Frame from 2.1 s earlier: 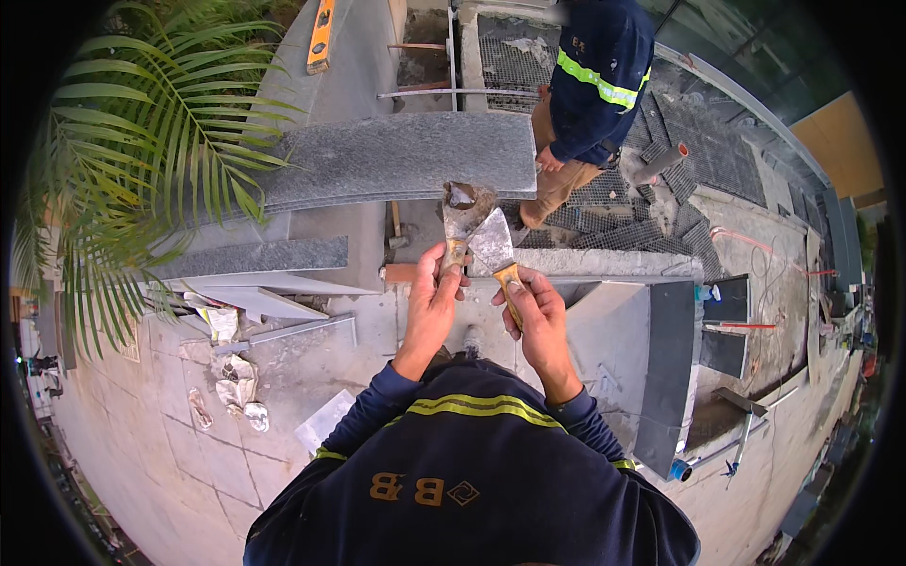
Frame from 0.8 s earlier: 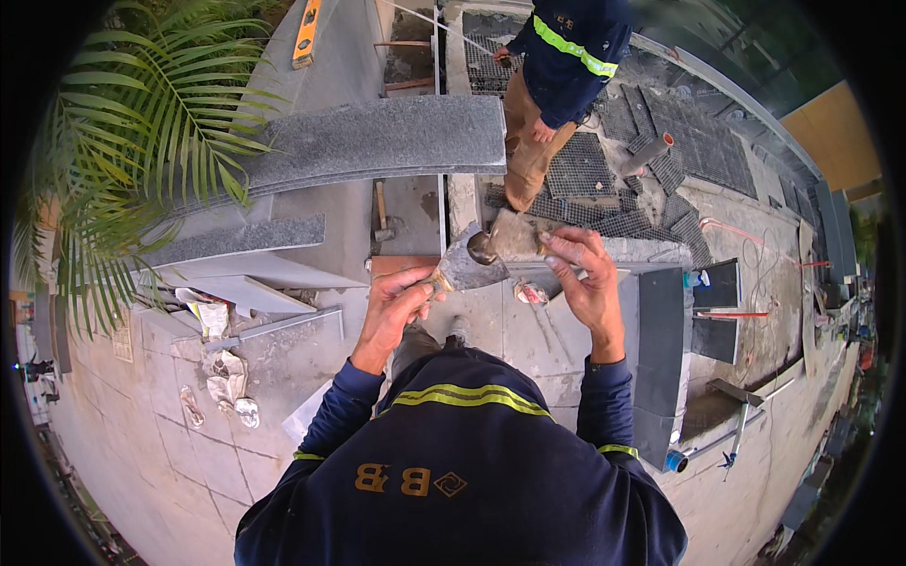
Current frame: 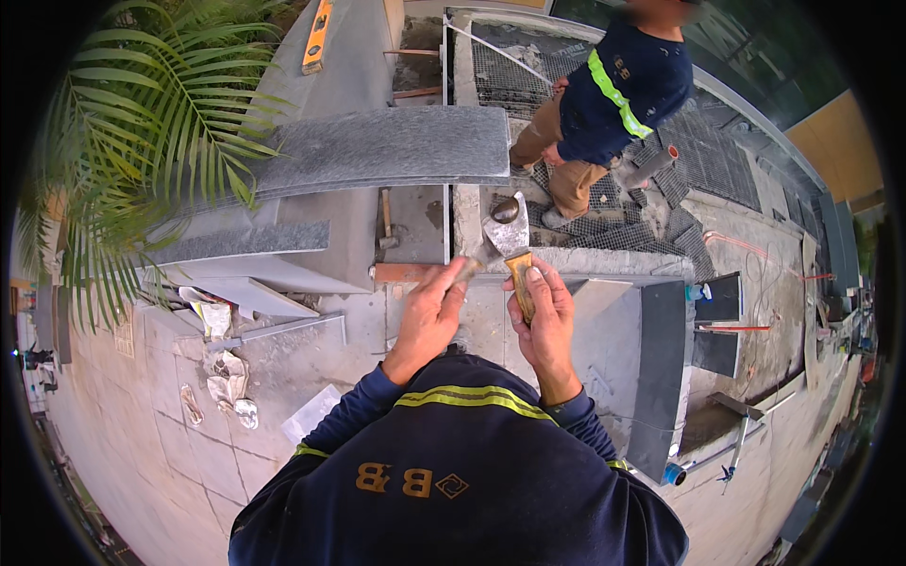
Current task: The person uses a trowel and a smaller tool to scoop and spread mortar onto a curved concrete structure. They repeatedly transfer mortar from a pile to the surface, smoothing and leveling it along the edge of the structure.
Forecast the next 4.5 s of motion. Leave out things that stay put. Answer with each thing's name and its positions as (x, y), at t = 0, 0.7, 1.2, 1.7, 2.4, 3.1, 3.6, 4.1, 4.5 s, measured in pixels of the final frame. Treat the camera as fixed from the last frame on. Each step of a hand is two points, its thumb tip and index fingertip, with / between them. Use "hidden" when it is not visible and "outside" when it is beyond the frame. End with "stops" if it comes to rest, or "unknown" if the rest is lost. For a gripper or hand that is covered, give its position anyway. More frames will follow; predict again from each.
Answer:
wide putty knife with wooden handle: (474, 263) (468, 312) (429, 361) (323, 449) (315, 484) (399, 372) (452, 313) (419, 281) (408, 279)
narrow putty knife with yellow handle: (517, 256) (537, 283) (523, 308) (455, 395) (406, 460) (445, 391) (492, 296) (473, 263) (444, 278)
left hand: (460, 287)/(459, 258) (443, 329)/(456, 310) (407, 378)/(416, 364) (322, 467)/(327, 453) (317, 499)/(319, 485) (390, 394)/(389, 384) (436, 320)/(441, 315) (405, 290)/(406, 286) (396, 284)/(396, 279)
right hand: (534, 273)/(522, 256) (550, 301)/(545, 281) (531, 322)/(529, 308) (459, 412)/(461, 394) (415, 470)/(418, 454) (456, 401)/(451, 390) (507, 306)/(498, 289) (484, 279)/(477, 261) (455, 294)/(448, 278)

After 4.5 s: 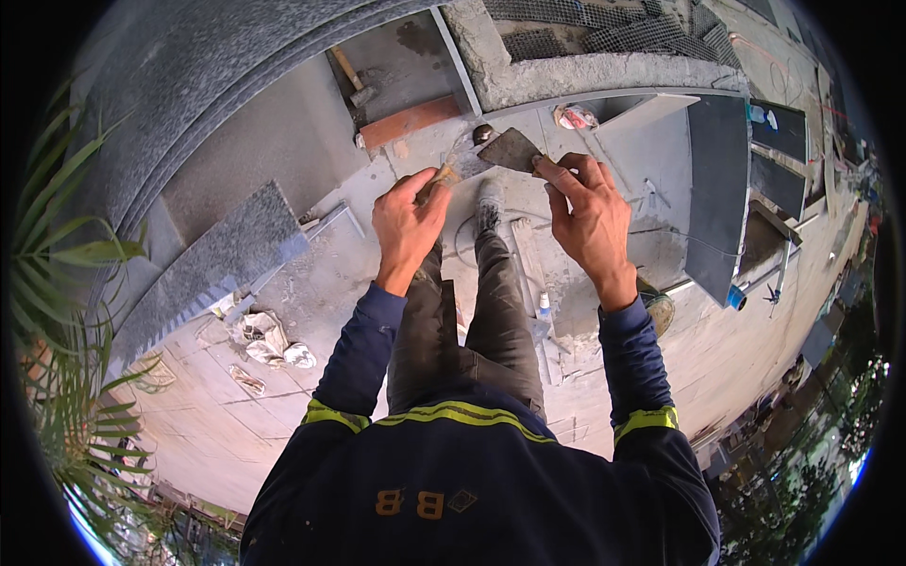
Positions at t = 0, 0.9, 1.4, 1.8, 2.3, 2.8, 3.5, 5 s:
wide putty knife with wooden handle: (454, 168) (410, 203) (416, 203) (411, 204) (406, 208) (407, 209) (394, 210) (380, 196)
narrow putty knife with yellow handle: (534, 163) (501, 135) (501, 135) (506, 135) (499, 122) (500, 134) (492, 142) (496, 129)
left hand: (439, 187)/(431, 174) (399, 218)/(398, 210) (406, 217)/(404, 209) (399, 220)/(398, 213) (396, 226)/(394, 219) (397, 227)/(396, 219) (381, 227)/(381, 217) (368, 213)/(369, 203)
right hand: (561, 188)/(544, 164) (504, 151)/(505, 133) (507, 153)/(504, 137) (513, 153)/(508, 136) (511, 133)/(501, 120) (500, 152)/(503, 135) (481, 153)/(495, 140) (485, 140)/(497, 133)

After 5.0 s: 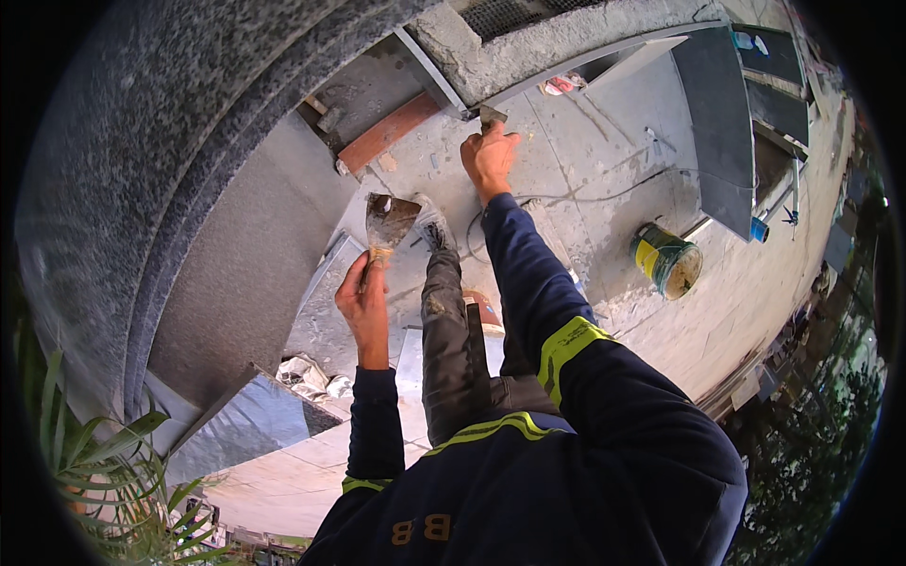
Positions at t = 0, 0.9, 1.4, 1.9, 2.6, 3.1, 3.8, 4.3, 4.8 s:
wide putty knife with wooden handle: (384, 241) (377, 241) (374, 242) (442, 230) (397, 257) (408, 246) (472, 217) (422, 265) (412, 239)
narrow putty knife with yellow handle: (488, 123) (464, 132) (462, 134) (499, 212) (458, 139) (464, 125) (540, 177) (471, 130) (465, 123)
right hand: (479, 139)/(490, 127) (440, 149)/(458, 141) (452, 148)/(461, 141) (518, 219)/(500, 204) (448, 153)/(454, 141) (454, 137)/(462, 123) (538, 194)/(527, 162) (473, 154)/(475, 135) (463, 147)/(467, 128)

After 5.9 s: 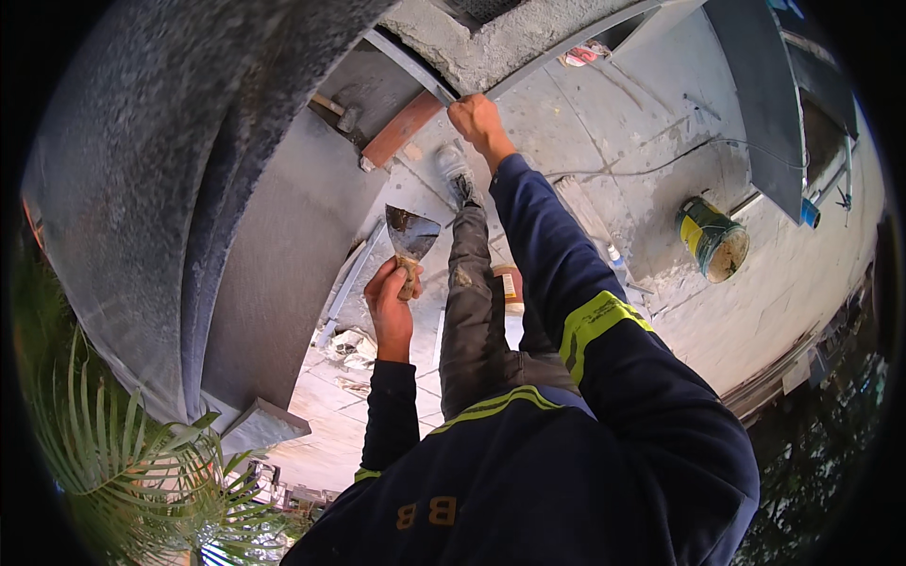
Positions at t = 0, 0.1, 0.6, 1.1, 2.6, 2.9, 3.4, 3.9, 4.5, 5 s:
wide putty knife with wooden handle: (409, 252) (415, 248) (470, 194) (492, 235) (369, 299) (368, 302) (371, 304) (415, 270) (504, 291) (646, 450)
narrow putty knife with yellow handle: hidden hidden (539, 144) (546, 131) (437, 125) (437, 123) (432, 119) (466, 191) (651, 215) (720, 495)
left hand: (396, 270)/(409, 261) (403, 268)/(414, 254) (451, 213)/(462, 201) (476, 259)/(486, 241) (363, 315)/(372, 297) (363, 316)/(372, 305) (366, 319)/(374, 302) (402, 286)/(409, 268) (500, 339)/(491, 292) (619, 468)/(606, 437)
right hand: (455, 110)/(461, 117) (454, 100)/(459, 108) (561, 162)/(537, 130) (552, 157)/(550, 126) (445, 124)/(435, 123) (442, 122)/(433, 120) (436, 119)/(426, 117) (478, 188)/(465, 178) (658, 242)/(642, 211) (718, 511)/(678, 479)

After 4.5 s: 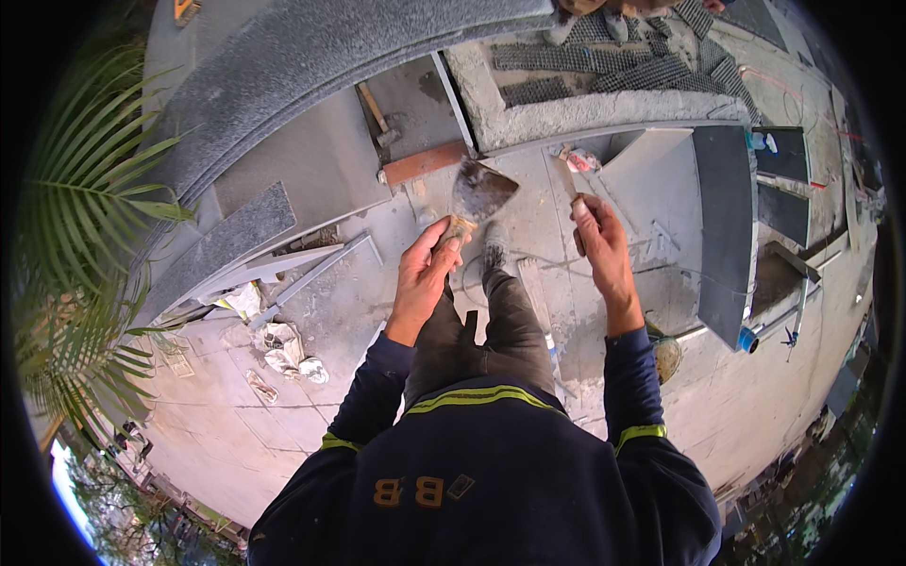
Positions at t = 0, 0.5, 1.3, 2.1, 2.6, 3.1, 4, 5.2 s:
wide putty knife with wooden handle: (469, 214) (544, 172) (623, 159) (511, 201) (514, 196) (545, 211) (543, 209) (521, 183)
narrow putty knife with yellow handle: (573, 198) (613, 238) (666, 93) (513, 136) (501, 145) (476, 132) (476, 132) (484, 121)
left hand: (454, 243)/(458, 220) (532, 232)/(523, 184) (615, 195)/(606, 163) (516, 215)/(508, 217) (520, 209)/(511, 211) (549, 221)/(544, 224) (548, 219)/(542, 222) (522, 192)/(521, 189)
right hand: (574, 210)/(569, 202) (621, 263)/(581, 262) (679, 106)/(657, 77) (521, 125)/(507, 125) (501, 137)/(491, 135) (473, 132)/(467, 127) (473, 130)/(469, 127) (485, 116)/(478, 115)

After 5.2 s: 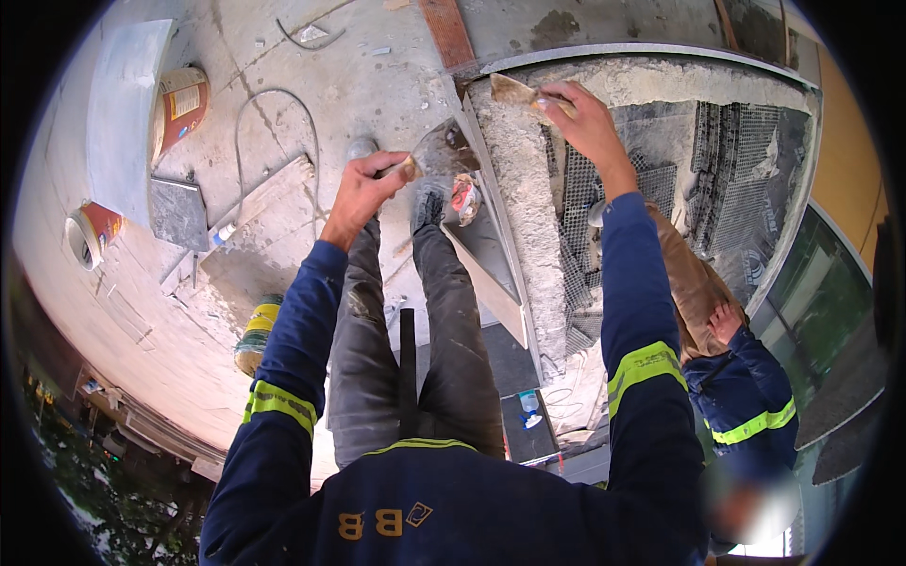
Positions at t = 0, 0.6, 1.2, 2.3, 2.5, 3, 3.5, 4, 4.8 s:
wide putty knife with wooden handle: (423, 161) (393, 191) (396, 190) (381, 205) (372, 210) (372, 217) (372, 215) (379, 214) (403, 180)
narrow putty knife with yellow handle: (532, 98) (514, 80) (520, 79) (484, 124) (474, 119) (469, 115) (468, 118) (473, 127) (485, 168)
left hand: (408, 168)/(413, 162) (378, 201)/(381, 194) (382, 199)/(384, 190) (363, 212)/(374, 209) (352, 220)/(363, 216) (352, 224)/(364, 223) (352, 225)/(364, 220) (359, 221)/(370, 224) (382, 186)/(393, 194)
right hand: (543, 102)/(543, 89) (520, 85)/(514, 70) (529, 85)/(523, 69) (484, 140)/(497, 124) (476, 133)/(486, 115) (468, 130)/(477, 111) (467, 136)/(474, 116) (475, 149)/(477, 128) (486, 191)/(492, 163)

